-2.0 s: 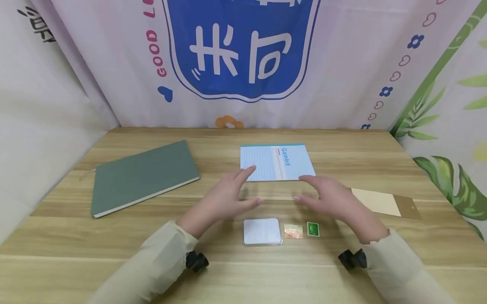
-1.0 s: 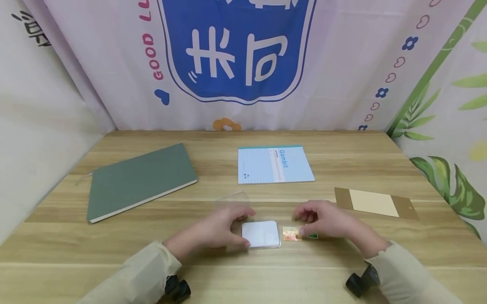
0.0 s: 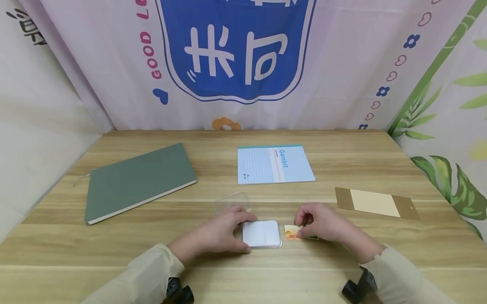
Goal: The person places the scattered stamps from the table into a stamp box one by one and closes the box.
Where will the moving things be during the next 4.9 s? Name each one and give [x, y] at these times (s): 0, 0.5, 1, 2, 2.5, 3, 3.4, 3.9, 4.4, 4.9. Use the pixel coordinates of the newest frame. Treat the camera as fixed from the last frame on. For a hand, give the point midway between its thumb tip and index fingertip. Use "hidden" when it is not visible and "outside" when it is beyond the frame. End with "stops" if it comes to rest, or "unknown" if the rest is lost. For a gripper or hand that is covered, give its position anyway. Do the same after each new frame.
orange and yellow stamp: [293, 232] [292, 226] [282, 225] [258, 231] [255, 234] stops
right hand: [291, 230] [290, 222] [282, 223] [257, 225] [252, 227] [253, 227] [261, 216] [282, 214] [297, 218] [301, 227]

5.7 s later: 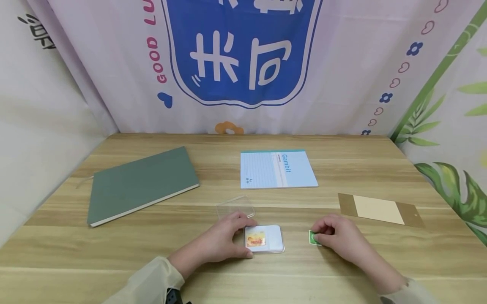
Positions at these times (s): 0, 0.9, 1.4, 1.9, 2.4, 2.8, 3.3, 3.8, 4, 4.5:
green stamp: [315, 238] [315, 238] [310, 238] [300, 237] [291, 236] [285, 237] [278, 238] stops
right hand: [306, 235] [307, 234] [305, 232] [294, 230] [286, 230] [278, 231] [271, 232] [268, 231] [268, 231] [268, 224]

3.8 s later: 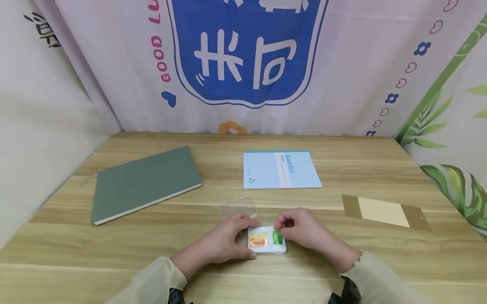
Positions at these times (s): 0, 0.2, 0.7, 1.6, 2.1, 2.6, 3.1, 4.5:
clear plastic box lid: [239, 209] [239, 209] [239, 209] [239, 209] [239, 210] [240, 210] [241, 210] [258, 219]
left hand: [252, 240] [252, 240] [253, 239] [221, 210] [219, 210] [225, 213] [225, 212] [240, 218]
right hand: [271, 232] [271, 231] [271, 224] [245, 204] [240, 204] [239, 206] [240, 207] [260, 216]

